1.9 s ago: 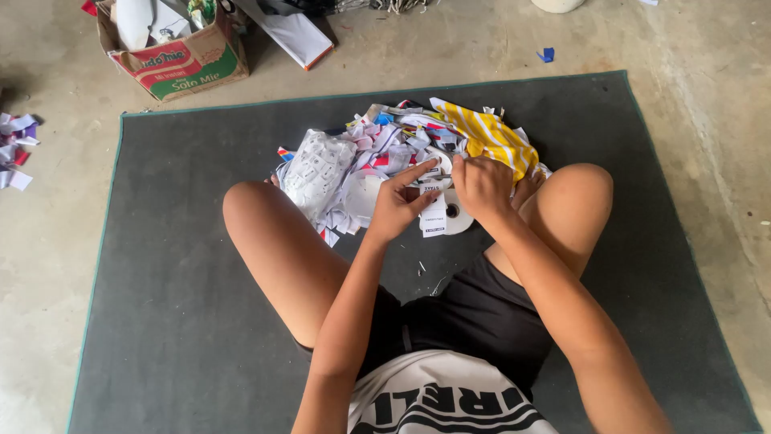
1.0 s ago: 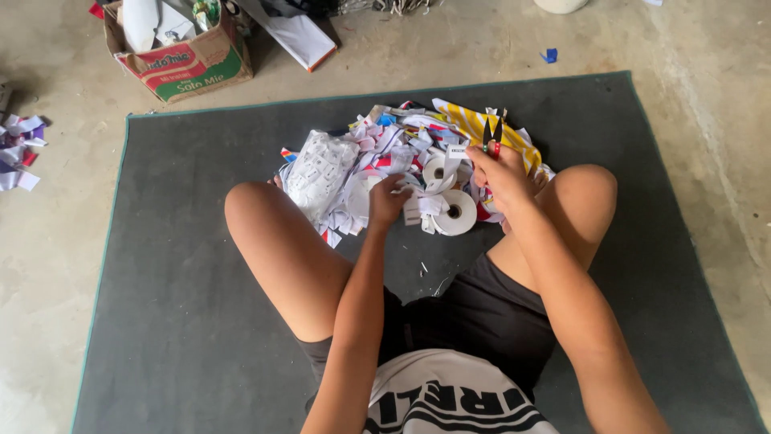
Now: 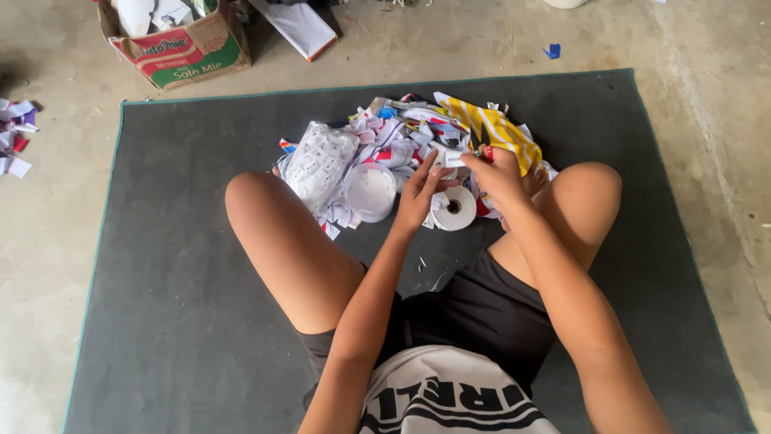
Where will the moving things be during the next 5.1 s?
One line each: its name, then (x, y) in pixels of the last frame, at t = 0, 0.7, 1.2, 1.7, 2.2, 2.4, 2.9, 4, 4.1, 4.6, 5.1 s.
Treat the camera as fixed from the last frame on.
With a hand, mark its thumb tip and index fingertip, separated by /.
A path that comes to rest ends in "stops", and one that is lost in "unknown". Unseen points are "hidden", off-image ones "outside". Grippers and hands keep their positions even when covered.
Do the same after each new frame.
red-handled thread snips: (481, 147) (462, 156) (458, 168) (461, 179) (473, 168) (472, 170) (463, 168) (463, 173) (464, 170) (465, 173) (462, 184)
white printed label strip: (451, 158) (430, 169) (426, 167) (421, 169) (445, 190) (447, 183) (440, 180) (435, 190) (435, 189) (439, 190) (443, 188)
left hand: (437, 169)/(437, 152) (379, 154)/(378, 140) (421, 167)/(417, 139) (422, 162)/(421, 133) (456, 194)/(454, 146) (450, 188)/(448, 147) (440, 190)/(441, 159) (434, 187)/(433, 163) (434, 187)/(433, 162) (440, 188)/(439, 155) (448, 195)/(448, 162)
right hand: (464, 154)/(470, 163) (441, 168)/(447, 168) (437, 180)/(443, 181) (436, 190)/(442, 188) (447, 176)/(464, 179) (454, 179)/(467, 185) (447, 182)/(462, 183) (452, 182)/(470, 179) (454, 180)/(474, 181) (463, 179)/(477, 180) (461, 187)/(469, 183)

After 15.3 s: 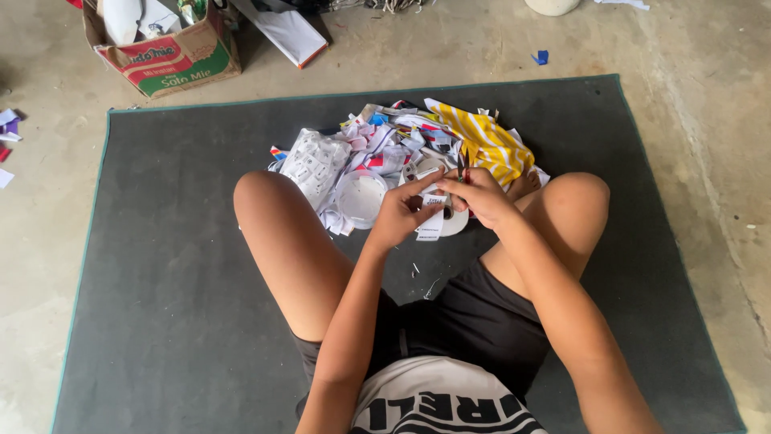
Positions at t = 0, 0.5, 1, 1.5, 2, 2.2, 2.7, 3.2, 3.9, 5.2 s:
red-handled thread snips: (464, 170) (502, 152) (502, 156) (500, 158) (499, 152) (489, 164) (465, 198) (465, 196) (460, 199) (460, 188)
white printed label strip: (431, 207) (463, 159) (462, 167) (460, 169) (457, 164) (453, 177) (424, 192) (425, 183) (412, 181) (425, 206)
left hand: (440, 209)/(438, 173) (410, 189)/(398, 160) (364, 184)/(359, 183) (374, 185)/(366, 179) (455, 205)/(444, 166) (460, 212)/(437, 162) (413, 160)/(408, 128) (406, 160)/(408, 135) (411, 178)/(399, 138) (426, 211)/(429, 178)
right hand: (437, 181)/(438, 185) (473, 156)/(474, 156) (473, 161)/(473, 163) (471, 164)/(472, 165) (470, 158)/(472, 161) (464, 167)/(468, 180) (445, 215)/(445, 213) (440, 204)/(441, 202) (437, 206)/(437, 202) (461, 187)/(472, 191)

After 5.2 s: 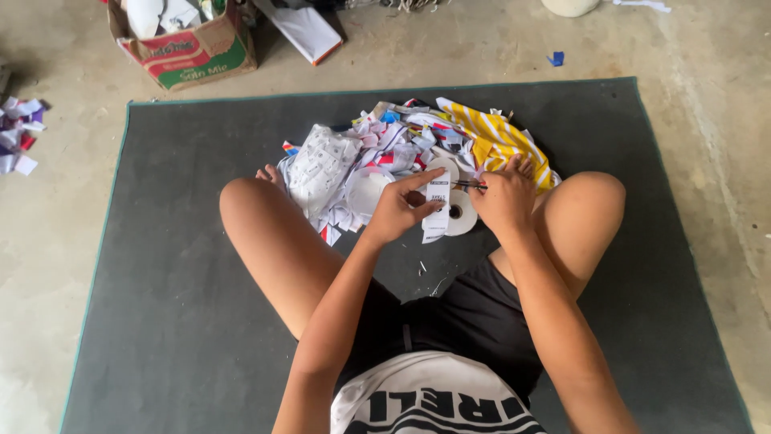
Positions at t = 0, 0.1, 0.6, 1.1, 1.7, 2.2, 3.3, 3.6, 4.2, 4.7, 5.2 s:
right hand: (474, 184)/(485, 188) (473, 182)/(483, 187) (465, 189)/(471, 191) (465, 195)/(471, 198) (464, 193)/(472, 198) (467, 186)/(477, 187) (467, 179)/(481, 185) (461, 191)/(472, 194) stops

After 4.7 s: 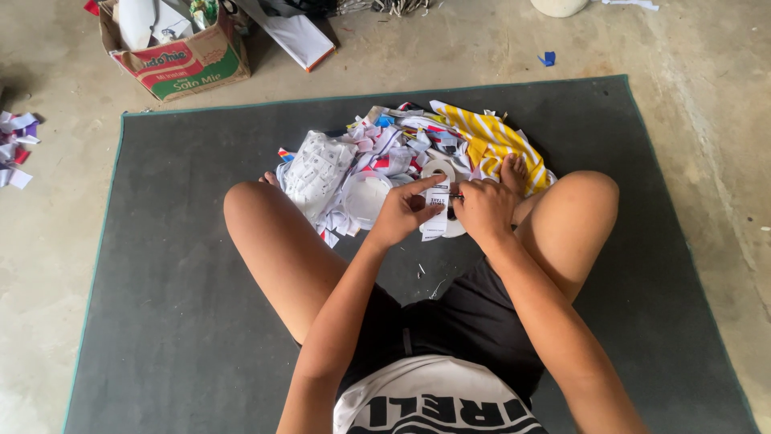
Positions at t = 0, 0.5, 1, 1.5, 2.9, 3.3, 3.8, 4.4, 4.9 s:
red-handled thread snips: (455, 195) (455, 195) (456, 195) (456, 198) (475, 185) (486, 179) (518, 183) (514, 181) (476, 192)
white printed label strip: (436, 207) (435, 207) (436, 207) (437, 207) (426, 199) (449, 181) (478, 181) (472, 181) (449, 202)
left hand: (439, 209)/(443, 180) (437, 209)/(440, 180) (436, 209)/(439, 180) (437, 210)/(439, 182) (428, 203)/(430, 171) (432, 204)/(440, 170) (364, 210)/(367, 207) (378, 187)/(372, 175) (453, 220)/(448, 173)
right hand: (458, 197)/(466, 200) (459, 198)/(465, 199) (458, 198)/(465, 200) (459, 197)/(465, 200) (450, 184)/(466, 193) (458, 176)/(461, 185) (492, 176)/(492, 183) (486, 182)/(488, 181) (454, 200)/(456, 200)

